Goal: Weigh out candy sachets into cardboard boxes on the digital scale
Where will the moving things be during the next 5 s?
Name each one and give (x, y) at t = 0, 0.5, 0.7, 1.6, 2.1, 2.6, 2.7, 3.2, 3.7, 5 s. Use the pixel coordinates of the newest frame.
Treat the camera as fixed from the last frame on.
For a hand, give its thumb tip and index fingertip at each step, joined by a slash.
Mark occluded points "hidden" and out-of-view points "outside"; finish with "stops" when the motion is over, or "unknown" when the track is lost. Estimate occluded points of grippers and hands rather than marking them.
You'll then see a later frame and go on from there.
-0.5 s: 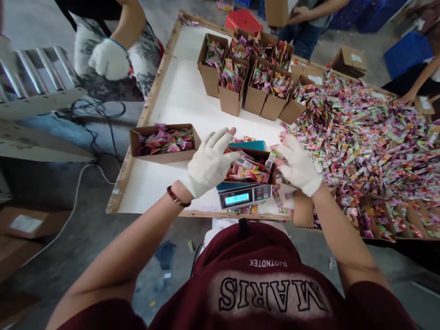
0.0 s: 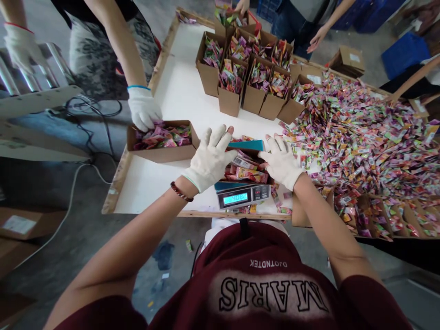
open cardboard box of sachets: (242, 168) (242, 168) (242, 168) (243, 166) (240, 163) (141, 125) (150, 133) (150, 133) (158, 135) (158, 135)
open cardboard box of sachets: (308, 209) (308, 209) (308, 209) (308, 209) (312, 206) (303, 185) (291, 172) (246, 163) (253, 161) (253, 161)
left hand: (229, 158)/(234, 156) (241, 155)/(249, 155) (251, 156)/(257, 150) (243, 180)/(243, 172) (238, 179)/(243, 180) (157, 147)/(158, 142) (158, 147)/(158, 146) (166, 151)/(164, 144) (194, 163)/(195, 151) (246, 154)/(248, 151)
right hand: (266, 163)/(260, 158) (267, 164)/(261, 145) (283, 152)/(268, 144) (272, 167)/(269, 161) (306, 196)/(314, 196) (302, 195)/(303, 193) (292, 187)/(291, 187) (255, 175)/(249, 170) (290, 163)/(288, 155) (345, 176)/(345, 174)

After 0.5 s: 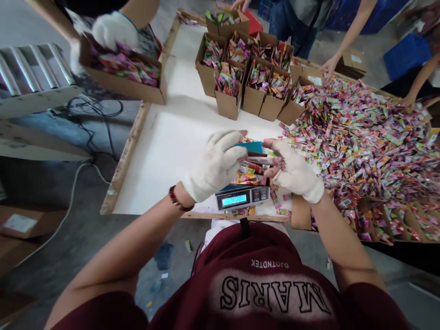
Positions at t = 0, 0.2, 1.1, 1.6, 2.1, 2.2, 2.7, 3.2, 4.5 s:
open cardboard box of sachets: (247, 170) (247, 170) (242, 168) (239, 166) (140, 126) (150, 135) (149, 135) (157, 137) (157, 137)
open cardboard box of sachets: (307, 212) (307, 212) (307, 212) (312, 209) (302, 187) (291, 174) (246, 166) (252, 164) (252, 164)
left hand: (239, 159)/(247, 158) (249, 160)/(256, 153) (241, 183)/(242, 175) (237, 182)/(243, 183) (156, 149)/(158, 144) (158, 149)/(158, 147) (165, 153)/(163, 146) (192, 166)/(194, 154) (245, 158)/(247, 154)
right hand: (265, 167)/(260, 148) (282, 155)/(267, 148) (271, 170)/(268, 163) (306, 198)/(314, 198) (301, 198)/(303, 196) (292, 190)/(290, 190) (254, 178)/(248, 173) (289, 167)/(287, 158) (346, 180)/(345, 177)

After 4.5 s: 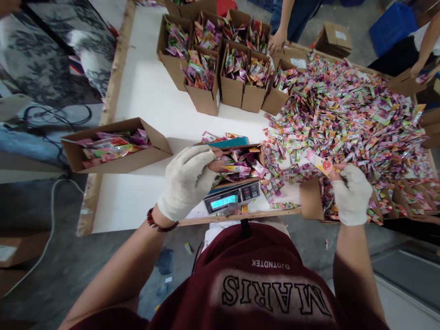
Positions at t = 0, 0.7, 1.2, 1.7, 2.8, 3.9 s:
open cardboard box of sachets: (235, 166) (235, 166) (205, 165) hidden (82, 125) (82, 125)
open cardboard box of sachets: (320, 199) (320, 199) (268, 174) (227, 154) (226, 166) (226, 166)
pink and orange candy sachet: (322, 165) (299, 172) hidden hidden hidden hidden
left hand: (217, 163)/(220, 158) (224, 187)/(227, 176) (203, 188)/(212, 185) unknown
right hand: (333, 172)/(333, 169) (302, 182)/(307, 171) unknown

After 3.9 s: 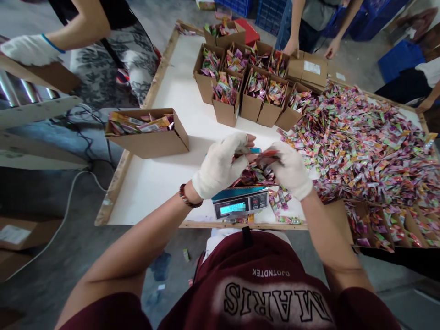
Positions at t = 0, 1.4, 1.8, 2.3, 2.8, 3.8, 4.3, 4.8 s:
open cardboard box of sachets: (249, 174) (250, 170) (213, 169) (143, 161) (141, 160) (144, 162) stops
open cardboard box of sachets: (351, 225) (351, 225) (345, 223) (271, 164) (247, 174) (247, 171) stops
left hand: (249, 155)/(251, 145) (248, 183)/(245, 176) (207, 185)/(214, 185) (152, 174)/(152, 178) (171, 166)/(175, 165) (240, 165)/(240, 150) (240, 156)/(240, 137) (236, 153)/(236, 140)
right hand: (271, 160)/(262, 158) (330, 172)/(334, 161) (337, 215)/(337, 214) (281, 185)/(274, 182) (267, 180)/(265, 168) unknown

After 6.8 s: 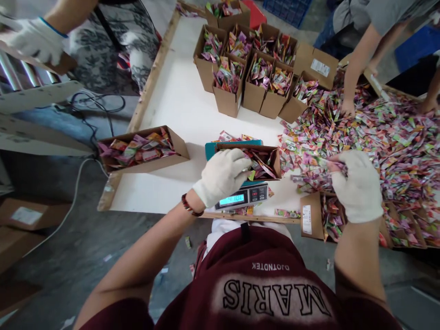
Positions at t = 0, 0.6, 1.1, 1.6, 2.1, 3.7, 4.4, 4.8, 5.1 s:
open cardboard box of sachets: (249, 163) (249, 163) (249, 163) (249, 163) (249, 163) (147, 126) stops
open cardboard box of sachets: (322, 217) (322, 217) (322, 217) (322, 217) (322, 217) (239, 157) (242, 149) stops
small bunch of candy sachets: (331, 165) (267, 164) (297, 163) (275, 173) (276, 175) hidden hidden hidden hidden
handful of candy sachets: hidden hidden hidden hidden hidden hidden hidden (279, 158) (284, 142)
left hand: (249, 171)/(250, 166) (249, 170)/(253, 169) (240, 167)/(251, 166) (251, 169)/(258, 172) (264, 168)/(271, 172) (156, 137)/(154, 140) (187, 191)/(186, 188) unknown
right hand: (325, 166)/(323, 163) (267, 165)/(260, 157) (294, 161)/(288, 145) (272, 177)/(266, 153) (267, 179)/(262, 150) (247, 172)/(240, 162) (275, 180)/(274, 173) (279, 166)/(282, 154) (280, 148)/(281, 143)

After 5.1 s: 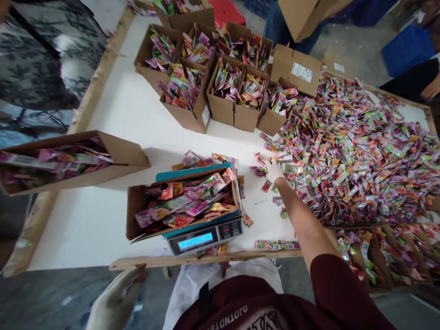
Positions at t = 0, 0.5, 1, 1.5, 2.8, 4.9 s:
open cardboard box of sachets: (184, 202) (184, 202) (164, 220) (162, 227) (57, 229) outside
open cardboard box of sachets: (347, 257) (347, 257) (347, 257) (347, 257) hidden (184, 233)
handful of candy sachets: (263, 165) (269, 167) (172, 205) hidden hidden hidden
left hand: (141, 282)/(150, 272) (98, 248)/(97, 221) (115, 256)/(99, 221) (63, 250)/(77, 226) (49, 256)/(66, 241) (113, 246)/(126, 232)
right hand: (258, 174)/(260, 166) (270, 176)/(265, 164) (193, 227)/(175, 205) (263, 232)/(261, 220) unknown

